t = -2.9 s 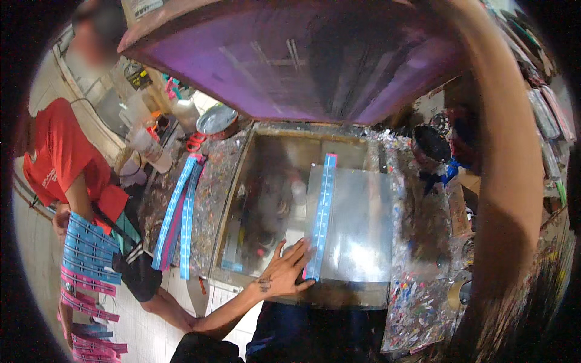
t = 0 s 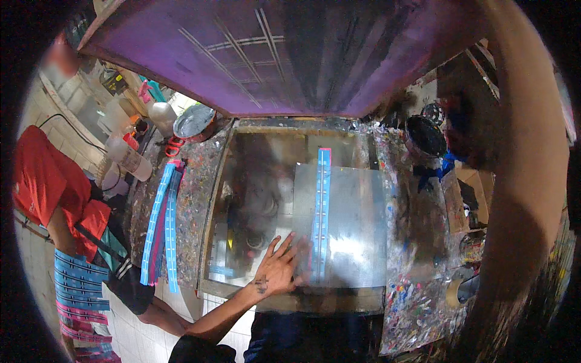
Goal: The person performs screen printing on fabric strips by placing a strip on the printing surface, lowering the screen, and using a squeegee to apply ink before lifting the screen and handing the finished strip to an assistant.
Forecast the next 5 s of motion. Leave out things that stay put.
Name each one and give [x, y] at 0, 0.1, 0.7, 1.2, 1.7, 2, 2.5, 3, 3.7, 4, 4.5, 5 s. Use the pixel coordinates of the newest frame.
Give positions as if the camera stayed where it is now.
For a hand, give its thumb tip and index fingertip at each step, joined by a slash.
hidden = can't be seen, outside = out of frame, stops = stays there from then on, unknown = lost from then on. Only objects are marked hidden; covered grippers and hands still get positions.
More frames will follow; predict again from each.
pink-framed purple printing screen: [290, 53] [291, 51] [256, 113] [283, 224] [283, 212] [288, 214] [282, 217] [258, 232] [236, 99] [234, 85] [254, 65] [263, 60]
small squeegee: hidden hidden [318, 24] [312, 290] [321, 158] [323, 137] [313, 272] [321, 289] outside outside hidden hidden
transparent alignment film: [340, 225] [340, 225] [425, 234] [425, 234] [425, 234] [425, 234] [425, 234] [425, 234] [425, 234] [425, 234] hidden hidden
blue patterned fabric strip: [321, 213] [321, 213] [321, 213] hidden hidden hidden hidden hidden [347, 153] [325, 170] [182, 236] [127, 261]
left hand: [304, 273]/[306, 246] [304, 272]/[307, 246] [261, 226]/[208, 193] [265, 314]/[260, 302] [269, 316]/[265, 301] [271, 320]/[269, 306] [265, 319]/[263, 304] [252, 306]/[235, 284] [332, 134]/[357, 143] [314, 162]/[348, 175] [165, 201]/[169, 211] [410, 310]/[422, 288]
right hand: outside outside [295, 62]/[330, 17] [318, 298]/[318, 287] [325, 166]/[326, 156] [327, 147]/[324, 134] [324, 279]/[321, 270] [307, 292]/[342, 287] outside/[381, 13] outside outside outside

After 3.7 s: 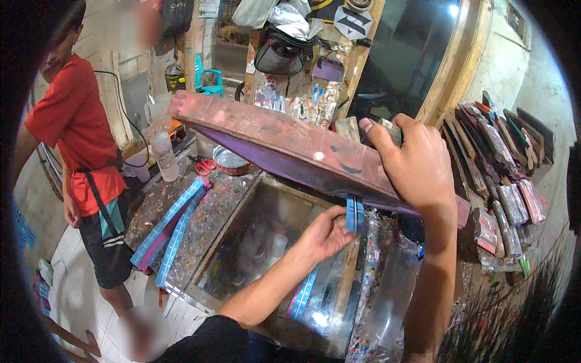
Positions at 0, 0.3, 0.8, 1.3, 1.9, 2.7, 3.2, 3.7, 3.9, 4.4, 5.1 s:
pink-framed purple printing screen: [309, 163] [305, 153] [309, 140] [316, 139] [328, 137] [330, 138] [327, 145] [324, 151] [330, 159] [276, 259] [280, 260]
small squeegee: [387, 132] [390, 116] hidden hidden hidden hidden hidden hidden hidden [291, 320] [329, 206]
transparent alignment film: [395, 295] [395, 295] hidden hidden [321, 280] [319, 282] [318, 285] [321, 288] [399, 294] stops
blue patterned fabric strip: [354, 215] [329, 229] [194, 239] [152, 232] [152, 232] hidden hidden hidden hidden hidden hidden
left hand: [342, 205]/[357, 215] [318, 224]/[341, 240] [182, 206]/[180, 216] [369, 357]/[383, 340] [286, 312]/[294, 289] [287, 312]/[296, 289] [272, 300]/[277, 279] [293, 311]/[302, 288] [330, 294]/[342, 278] [238, 332]/[232, 320] [236, 339]/[234, 326]
right hand: [371, 125]/[397, 140] [372, 109]/[400, 126] [392, 100]/[406, 98] [430, 109]/[411, 82] [389, 88]/[381, 81] [396, 89]/[379, 73] unknown

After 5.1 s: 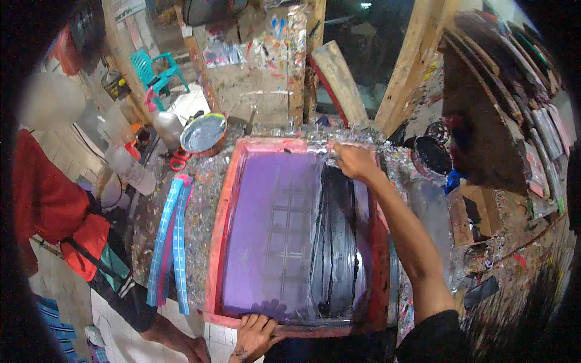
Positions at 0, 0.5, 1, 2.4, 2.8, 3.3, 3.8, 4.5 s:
pink-framed purple printing screen: [298, 234] [300, 236] [280, 252] [291, 79] [284, 90] [322, 76] [316, 70] [315, 70]
small squeegee: [333, 154] [331, 312] [413, 208] hidden hidden hidden hidden hidden
blue patterned fabric strip: hidden hidden hidden [186, 250] [181, 262] [181, 262] [181, 262] hidden
left hand: [282, 336]/[275, 324] [280, 328]/[270, 319] [264, 323]/[222, 302] [132, 219]/[129, 225] [395, 303]/[398, 294] [326, 290]/[325, 270] [325, 297]/[327, 268] [325, 294]/[328, 266]
right hand: [339, 163]/[335, 149] [336, 319]/[336, 309] [366, 227]/[418, 211] [399, 5]/[404, 4] [429, 7]/outside outside outside outside

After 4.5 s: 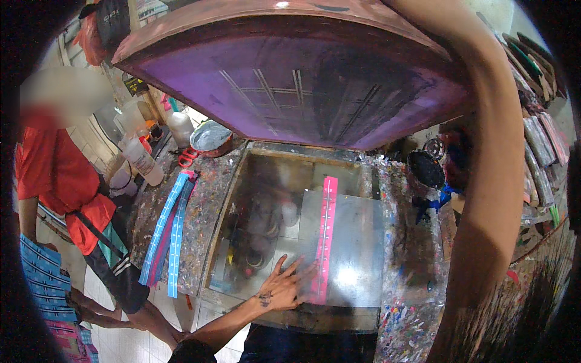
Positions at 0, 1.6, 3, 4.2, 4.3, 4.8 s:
pink-framed purple printing screen: [300, 82] hidden [292, 240] [295, 238] [293, 240] [251, 174]
small squeegee: hidden hidden [315, 297] [313, 310] [312, 311] [373, 111]
left hand: [311, 295]/[316, 268] [299, 289]/[303, 265] [256, 322]/[256, 309] [264, 327]/[260, 315] [263, 328]/[257, 314] [295, 222]/[294, 216]

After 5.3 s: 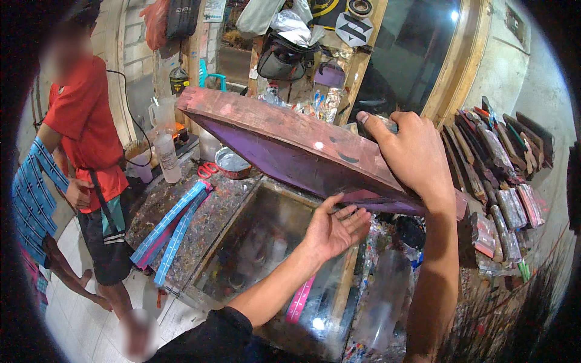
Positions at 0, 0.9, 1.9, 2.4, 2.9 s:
pink-framed purple printing screen: [313, 162] [325, 137] [325, 153] [324, 124] [313, 128]
transparent alignment film: [389, 298] hidden [351, 290] [333, 287] [318, 280]
pink patterned fabric strip: hidden [223, 251] [206, 239] stops
left hand: [345, 199]/[354, 207] [219, 213]/[219, 235] [307, 333]/[313, 320] [282, 317]/[286, 301] [118, 149]/[105, 139]
right hand: [369, 120]/[393, 137] [419, 131]/[408, 105] [399, 108]/[383, 97] [410, 81]/[408, 72] [388, 98]/[397, 92]

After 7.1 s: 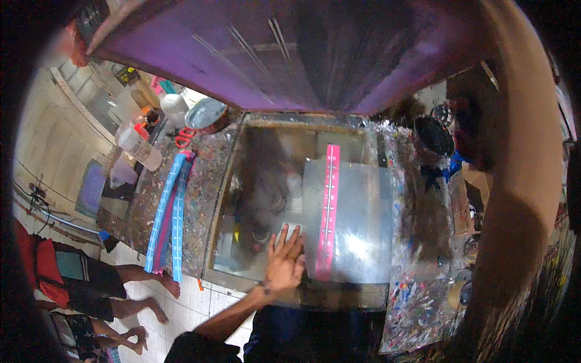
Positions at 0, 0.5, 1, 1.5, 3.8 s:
pink-framed purple printing screen: [295, 53] [280, 207] [286, 210] [292, 207] [267, 58]
small squeegee: hidden [322, 250] [312, 236] [331, 178] hidden
transparent alignment film: [347, 221] [429, 221] [429, 221] [429, 221] hidden
pink patterned fabric strip: [329, 212] [329, 212] hidden hidden [250, 200]
left hand: [303, 258]/[300, 234] [223, 246]/[218, 217] [267, 304]/[263, 292] [273, 307]/[269, 292] [204, 201]/[204, 197]
right hand: outside [297, 258]/[335, 242] [317, 243]/[318, 234] [334, 178]/[335, 167] outside

